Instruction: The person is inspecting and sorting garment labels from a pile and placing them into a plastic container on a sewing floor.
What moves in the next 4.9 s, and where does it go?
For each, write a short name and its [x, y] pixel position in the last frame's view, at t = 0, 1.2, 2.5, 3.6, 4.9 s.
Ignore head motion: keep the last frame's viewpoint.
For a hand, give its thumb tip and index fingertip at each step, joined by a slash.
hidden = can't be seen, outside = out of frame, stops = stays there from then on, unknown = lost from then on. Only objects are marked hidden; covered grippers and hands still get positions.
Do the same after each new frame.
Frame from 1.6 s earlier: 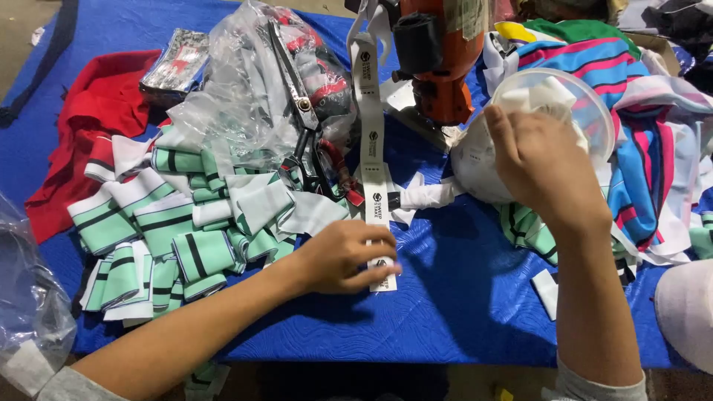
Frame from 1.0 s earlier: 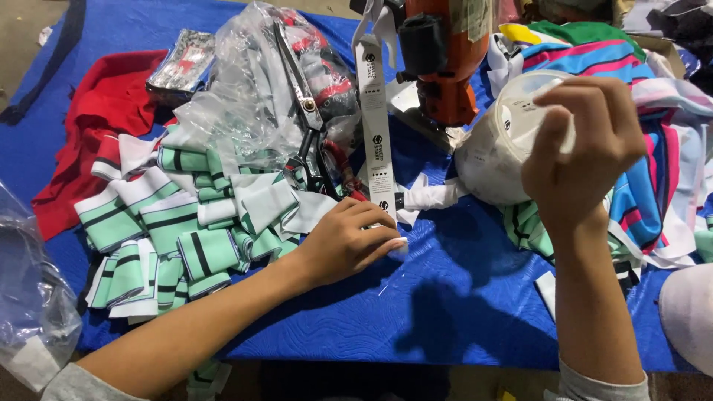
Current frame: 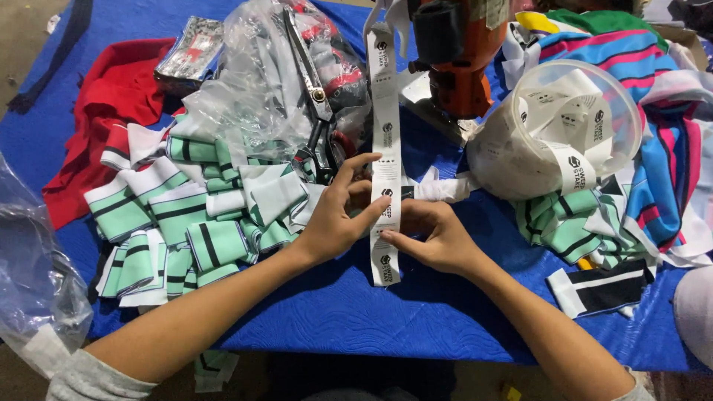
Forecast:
long white printed label ribbon: [385, 156] [380, 132] [390, 139] stops
thread snips wrapped in white cloth: [437, 190] [424, 190] [426, 215] stops
left hand: [389, 201]/[383, 153] [381, 198]/[384, 165] [392, 224]/[403, 193] stops
right hand: [382, 237]/[379, 223] [419, 182]/[401, 179] [406, 211]/[403, 234] [408, 212]/[410, 238] [408, 214]/[397, 227]

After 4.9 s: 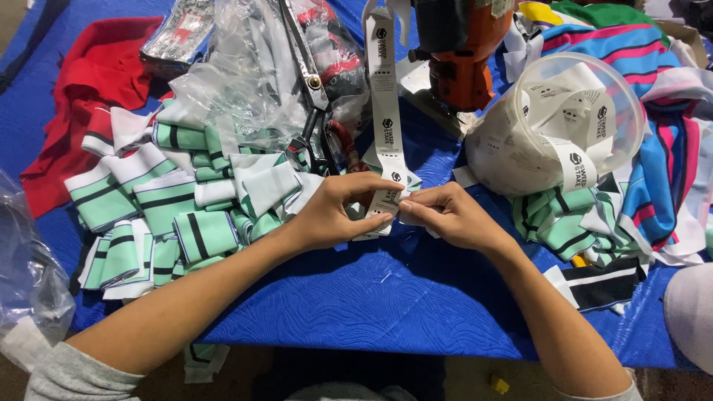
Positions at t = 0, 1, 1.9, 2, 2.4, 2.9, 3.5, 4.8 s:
long white printed label ribbon: [387, 128] [386, 128] [380, 107] [382, 107] [381, 104] [386, 114] [392, 137] [389, 127]
thread snips wrapped in white cloth: [417, 211] [415, 209] [414, 182] [416, 179] [429, 185] stops
short cut white label piece: hidden hidden [372, 208] [372, 207] [381, 202] [581, 154] [577, 115] hidden
left hand: [388, 218]/[401, 188] [388, 218]/[404, 188] [382, 194]/[382, 145] [380, 194]/[380, 145] [382, 192]/[381, 150] [386, 197]/[390, 189] [402, 258]/[410, 204] [381, 184]/[371, 157]
right hand: [404, 207]/[392, 220] [396, 205]/[402, 231] [413, 175]/[406, 168] [408, 177]/[407, 163] [386, 204]/[391, 193] [580, 123]/[578, 113] [517, 106]/[548, 181] [381, 205]/[387, 210]

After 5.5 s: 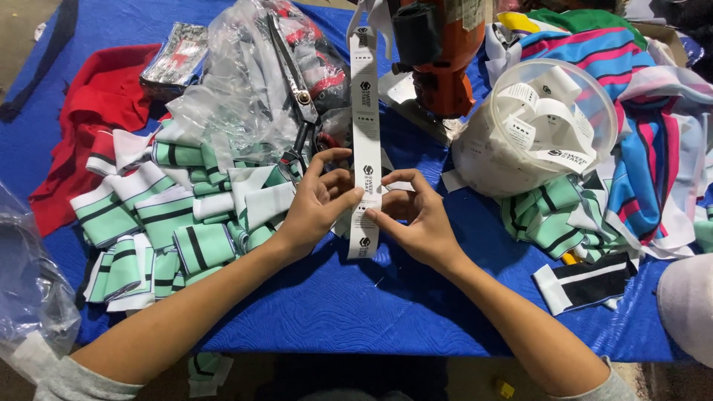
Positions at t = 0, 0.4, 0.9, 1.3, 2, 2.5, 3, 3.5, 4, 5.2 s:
long white printed label ribbon: [365, 145] [356, 158] [369, 164] [353, 160] [370, 161] [381, 161] stops
thread snips wrapped in white cloth: [399, 190] [399, 190] [406, 186] [425, 175] [410, 209] [409, 219] [408, 219] [406, 220] stops
left hand: [363, 192]/[351, 151] [348, 171]/[343, 143] [370, 218]/[383, 201] [346, 177]/[373, 187] [374, 209]/[377, 178] [379, 225]/[387, 188] [383, 229]/[392, 190] stops
right hand: [366, 216]/[381, 183] [349, 295]/[350, 255] [404, 192]/[404, 171] [429, 147]/[418, 177] [405, 204]/[389, 208] [397, 214]/[399, 241] [395, 217]/[396, 239] [394, 215]/[399, 241] [394, 215]/[397, 240] [389, 212]/[390, 238]

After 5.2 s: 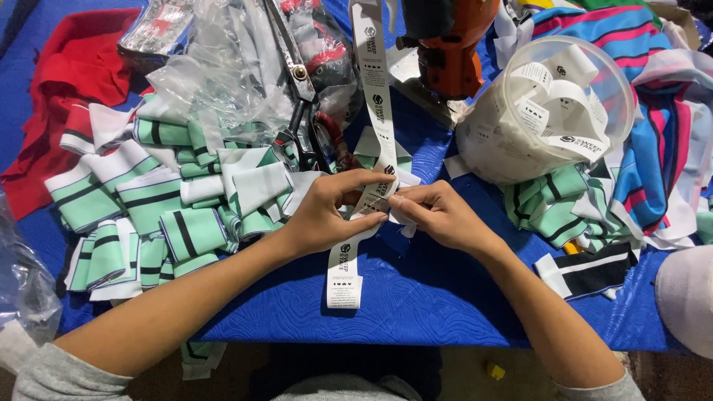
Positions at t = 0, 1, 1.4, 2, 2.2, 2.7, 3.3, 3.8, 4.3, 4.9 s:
long white printed label ribbon: [385, 143] [385, 140] [385, 141] [384, 138] [383, 135] [376, 110] [370, 97] [371, 95] [372, 107] [376, 115]
thread snips wrapped in white cloth: [404, 207] [404, 206] [403, 207] [403, 208] [402, 209] [401, 208] [411, 175] stops
longer cut white label piece: hidden hidden hidden hidden hidden [343, 258] [366, 245] [377, 237] [534, 83] [540, 105]
left hand: [384, 217]/[395, 175] [383, 219]/[395, 176] [385, 219]/[396, 174] [384, 221]/[395, 176] [383, 221]/[394, 176] [384, 220]/[395, 173] [382, 201]/[377, 142] [377, 194]/[368, 137] [380, 199]/[386, 187] [383, 212]/[394, 199]
right hand: [389, 199]/[390, 225] [388, 201]/[391, 229] [388, 202]/[385, 224] [387, 202]/[384, 222] [388, 203]/[384, 222] [385, 204]/[384, 224] [398, 180]/[412, 146] [384, 209]/[392, 198] [590, 95]/[610, 53] [579, 89]/[583, 100]

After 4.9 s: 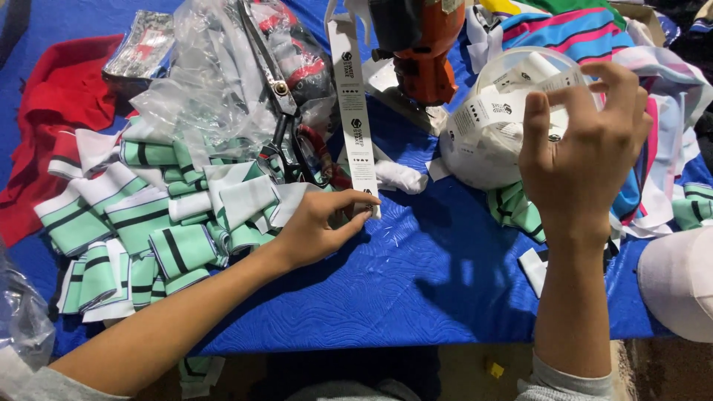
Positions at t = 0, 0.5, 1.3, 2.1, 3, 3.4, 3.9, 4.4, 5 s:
longer cut white label piece: [507, 108] [478, 117] [494, 119] [513, 107] [510, 87] [508, 86] [496, 102] [503, 113] [503, 113]
left hand: [368, 218]/[378, 205] [368, 219]/[380, 206] [368, 219]/[379, 205] [368, 220]/[379, 207] [368, 217]/[378, 206] [373, 236]/[386, 221] [372, 239]/[387, 220] [360, 201]/[363, 189] [365, 207]/[365, 193]
right hand: [538, 92]/[546, 100] [495, 105]/[489, 120] [545, 85]/[540, 57] [505, 124]/[511, 106] [466, 92]/[501, 155] [482, 83]/[497, 131] [515, 65]/[532, 118] [395, 189]/[399, 166] [399, 176]/[383, 179]

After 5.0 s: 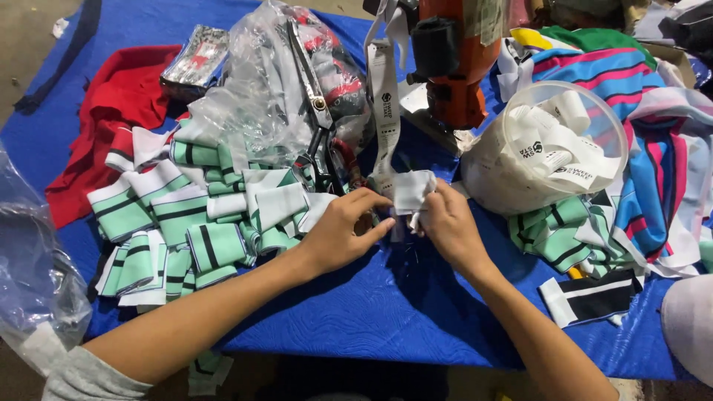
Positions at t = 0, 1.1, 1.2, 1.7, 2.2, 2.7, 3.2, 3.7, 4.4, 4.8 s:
long white printed label ribbon: [387, 136] [389, 139] [390, 137] [384, 144] [384, 141] [384, 137] [381, 143] [379, 144] [384, 154] [385, 159]
thread snips wrapped in white cloth: [413, 194] [433, 192] [431, 191] [430, 201] [442, 191] [423, 206] [420, 211] [420, 209] [437, 203] [433, 216]
left hand: [391, 221]/[392, 207] [382, 210]/[390, 209] [380, 206]/[388, 209] [391, 209]/[385, 166] [387, 212]/[391, 196] [379, 203]/[386, 191] [375, 193]/[376, 163] [378, 191]/[372, 158] [384, 216]/[373, 170] [379, 217]/[380, 183]
right hand: [426, 194]/[409, 196] [398, 195]/[415, 196] [390, 197]/[403, 198] [395, 211]/[407, 214] [411, 188]/[417, 191] [380, 217]/[397, 212] [381, 228]/[398, 220] [385, 227]/[398, 222] [396, 206]/[409, 208] [395, 216]/[400, 221]

